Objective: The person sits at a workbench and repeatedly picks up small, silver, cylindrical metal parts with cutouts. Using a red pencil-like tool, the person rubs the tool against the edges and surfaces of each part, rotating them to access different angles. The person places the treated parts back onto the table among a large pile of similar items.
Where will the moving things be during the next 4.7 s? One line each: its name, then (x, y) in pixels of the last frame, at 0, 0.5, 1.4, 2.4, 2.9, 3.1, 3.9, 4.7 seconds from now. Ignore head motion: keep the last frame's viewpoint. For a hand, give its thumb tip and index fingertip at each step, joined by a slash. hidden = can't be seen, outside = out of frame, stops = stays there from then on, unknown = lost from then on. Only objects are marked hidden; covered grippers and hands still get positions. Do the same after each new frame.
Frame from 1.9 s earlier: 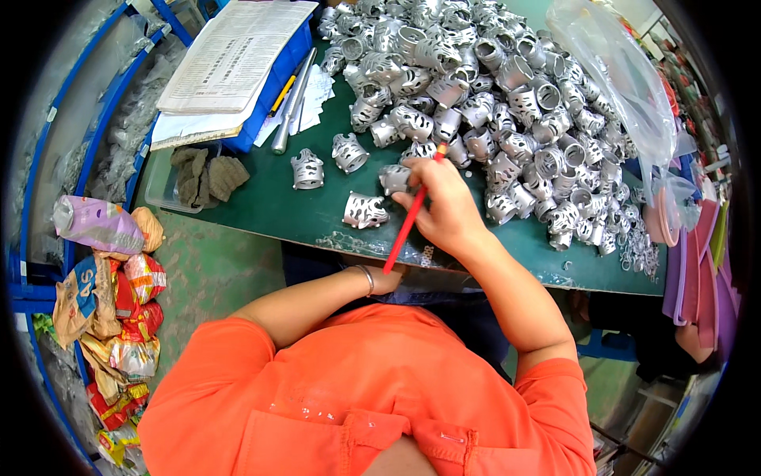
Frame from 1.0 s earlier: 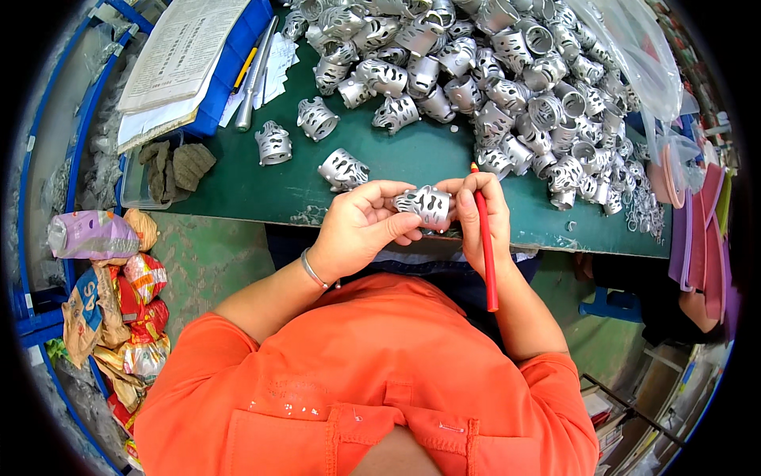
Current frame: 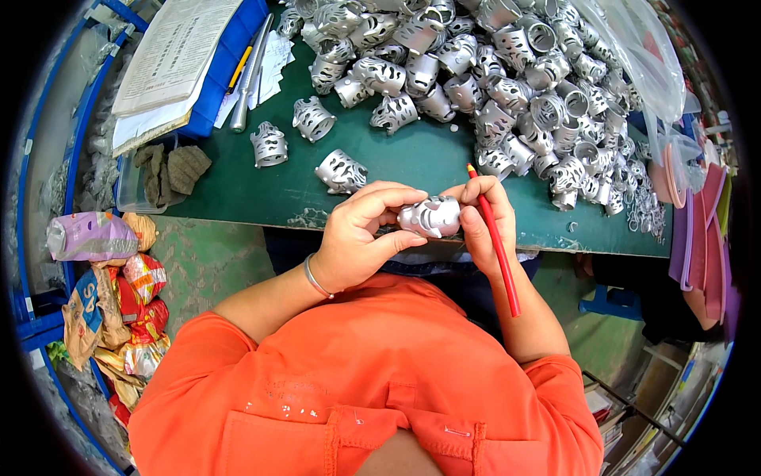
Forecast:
red pencil-like tool: (496, 240) (495, 246) (482, 251) (471, 265) (477, 261) (478, 261) (476, 266) (461, 263)
left hand: (416, 239)/(421, 194) (416, 238)/(418, 189) (415, 235)/(414, 191) (417, 247)/(417, 206) (415, 240)/(415, 202) (413, 239)/(412, 201) (416, 255)/(426, 202) (417, 251)/(426, 197)
right hand: (464, 210)/(467, 199) (452, 232)/(479, 201) (436, 242)/(477, 207) (414, 260)/(468, 227) (429, 247)/(478, 224) (428, 247)/(477, 229) (423, 265)/(478, 218) (420, 253)/(464, 219)

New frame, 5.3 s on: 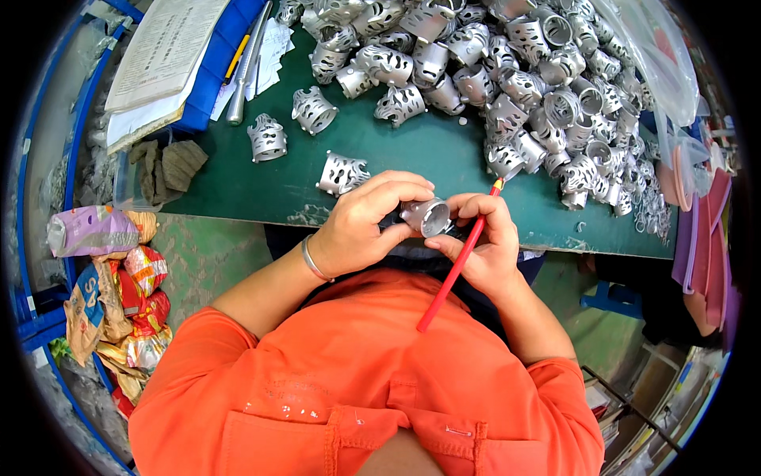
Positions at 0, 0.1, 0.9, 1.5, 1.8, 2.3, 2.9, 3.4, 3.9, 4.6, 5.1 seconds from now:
red pencil-like tool: (461, 258) (461, 257) (461, 257) (458, 260) (466, 255) (554, 283) (530, 274) (540, 272) (519, 246) (501, 237) (590, 165)
silver cylindrical part with cutouts: (426, 215) (425, 216) (426, 213) (424, 210) (429, 187) (435, 153) (433, 153) (432, 155) (431, 166) (443, 186) (560, 94)
left hand: (413, 224)/(428, 194) (411, 222)/(428, 194) (410, 223)/(430, 194) (407, 220)/(425, 175) (420, 221)/(422, 156) (437, 202)/(418, 110) (434, 202)/(414, 107) (433, 201)/(411, 111) (400, 185)/(431, 130) (408, 184)/(450, 166) (423, 200)/(435, 210)
right hand: (429, 242)/(464, 216) (429, 242)/(463, 215) (437, 236)/(462, 217) (442, 230)/(463, 223) (443, 219)/(472, 217) (523, 223)/(526, 174) (461, 213)/(481, 214) (486, 215)/(501, 214) (444, 229)/(512, 187) (447, 210)/(495, 184) (561, 110)/(602, 97)

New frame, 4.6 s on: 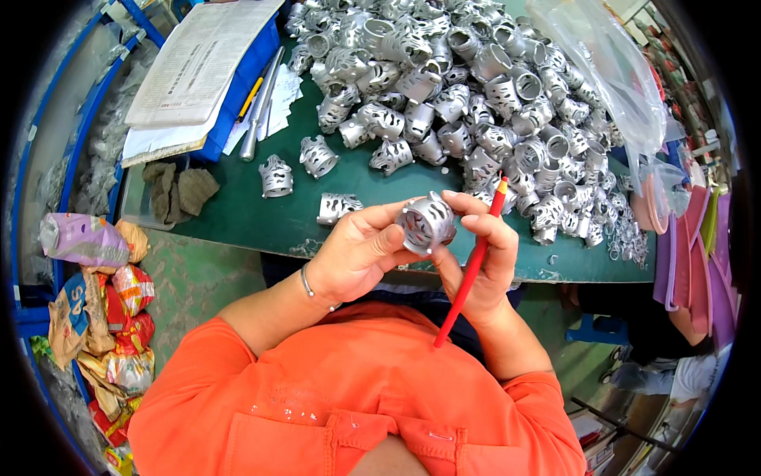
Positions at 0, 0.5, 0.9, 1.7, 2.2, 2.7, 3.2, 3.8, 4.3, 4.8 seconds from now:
red pencil-like tool: (473, 264) (550, 200) (618, 101) (398, 253) (445, 269) (471, 275) (480, 272) (486, 273) (493, 272) (484, 262)
silver cylindrical part with cutouts: (426, 224) (524, 144) hidden hidden hidden hidden hidden hidden hidden hidden
silver cylindrical part with cutouts: (339, 208) (339, 208) (339, 208) (357, 231) (412, 224) (416, 241) (424, 246) (426, 254) (429, 248) (427, 237)
left hand: (397, 222)/(431, 208) (409, 237)/(419, 247) (415, 248)/(422, 242) (372, 245)/(361, 205) (402, 231)/(407, 201) (413, 271)/(407, 215) (413, 273)/(414, 227) (407, 273)/(415, 235) (408, 278)/(416, 228) (412, 265)/(414, 220)
right hand: (429, 245)/(467, 221) (525, 157)/(559, 142) (613, 73)/(624, 69) (377, 246)/(385, 215) (419, 249)/(444, 227) (437, 248)/(454, 229) (443, 253)/(463, 232) (454, 255)/(462, 236) (450, 267)/(478, 238) (436, 266)/(471, 232)

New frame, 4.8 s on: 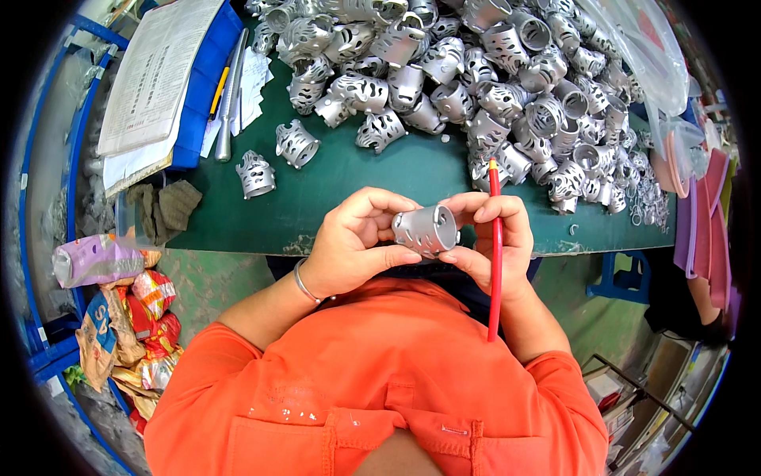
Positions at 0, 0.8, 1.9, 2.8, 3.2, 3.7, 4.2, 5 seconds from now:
red pencil-like tool: (496, 250) (492, 248) (504, 278) (499, 298) (501, 299) (501, 298) (499, 303) (497, 295)
silver cylindrical part with cutouts: (426, 231) (430, 228) (439, 257) (429, 267) (432, 277) (431, 285) (422, 288) (426, 259)
left hand: (415, 257)/(412, 206) (425, 254)/(422, 207) (430, 279)/(429, 237) (426, 298)/(419, 246) (420, 318)/(420, 259) (420, 301)/(423, 266) (418, 300)/(416, 259) (394, 246)/(424, 215)
right hand: (442, 256)/(479, 215) (437, 252)/(474, 220) (443, 283)/(486, 257) (431, 306)/(482, 275) (435, 318)/(482, 268) (437, 304)/(480, 287) (430, 311)/(474, 300) (434, 292)/(478, 269)

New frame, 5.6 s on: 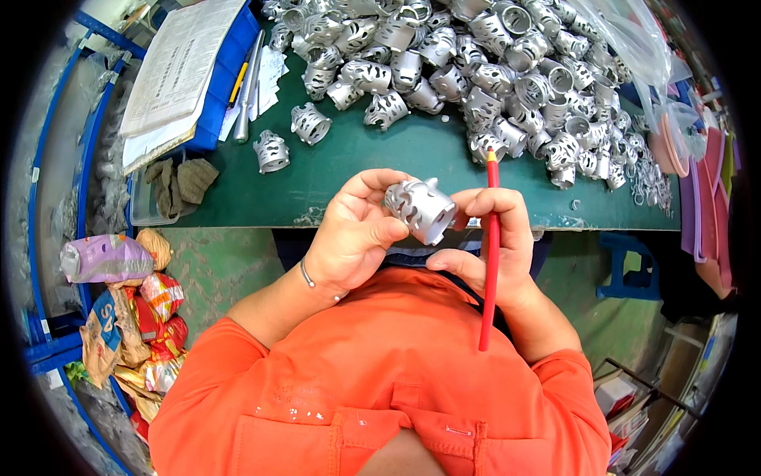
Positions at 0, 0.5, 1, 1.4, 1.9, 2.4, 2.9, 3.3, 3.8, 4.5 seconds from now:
red pencil-like tool: (492, 250) (489, 248) (478, 236) (488, 235) (524, 194) (505, 204) (529, 217) (516, 241) (505, 245) (509, 242)
silver cylindrical part with cutouts: (420, 209) (424, 209) (425, 198) (434, 208) (410, 261) hidden hidden hidden hidden hidden
silver cylindrical part with cutouts: (485, 146) (485, 146) (485, 146) (485, 146) (485, 146) (479, 166) (456, 197) (440, 210) (438, 217) (436, 209)
left hand: (399, 225)/(403, 175) (408, 225)/(403, 177) (416, 224)/(403, 166) (425, 243)/(420, 178) (399, 268)/(410, 243) (395, 237)/(404, 229) (421, 253)/(427, 200) (433, 231)/(434, 187) (431, 240)/(433, 189) (425, 219)/(428, 191)
right hand: (428, 263)/(471, 209) (426, 250)/(467, 203) (443, 234)/(467, 188) (445, 235)/(477, 197) (506, 165)/(525, 155) (483, 178)/(503, 167) (478, 174)/(490, 192) (487, 190)/(484, 200) (467, 210)/(479, 204) (468, 218)/(489, 196)

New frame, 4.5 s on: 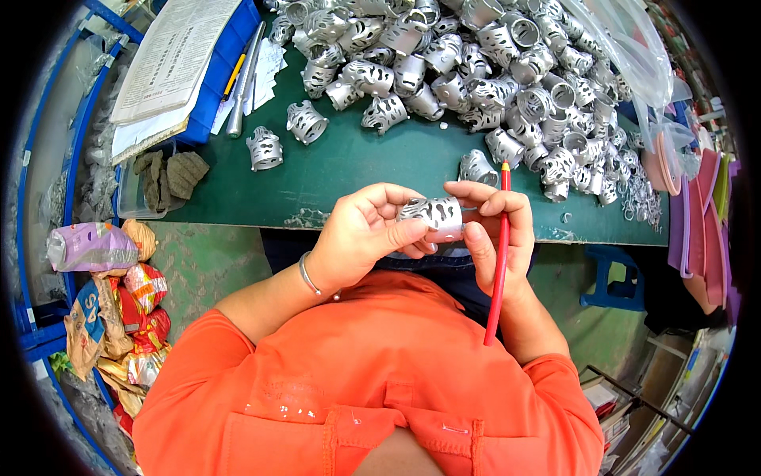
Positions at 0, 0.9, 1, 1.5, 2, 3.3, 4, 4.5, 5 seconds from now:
red pencil-like tool: (502, 255) (490, 250) (491, 250) (489, 249) (481, 254) (486, 256) (523, 237) (485, 227) (510, 221)
silver cylindrical part with cutouts: (432, 219) (433, 217) (435, 216) (440, 215) (439, 220) (419, 227) (398, 207) (399, 206) (399, 199)
left hand: (419, 228)/(423, 199) (425, 245)/(422, 197) (424, 242)/(422, 193) (413, 221)/(424, 195) (404, 220)/(436, 222) (404, 252)/(419, 185) (396, 227)/(391, 187) (399, 226)/(392, 185) (401, 226)/(388, 178)
right hand: (463, 229)/(485, 208) (449, 236)/(478, 209) (448, 239)/(481, 209) (440, 244)/(488, 215) (427, 256)/(479, 211) (449, 243)/(482, 231) (474, 217)/(480, 217) (425, 214)/(441, 220) (465, 191)/(464, 184)

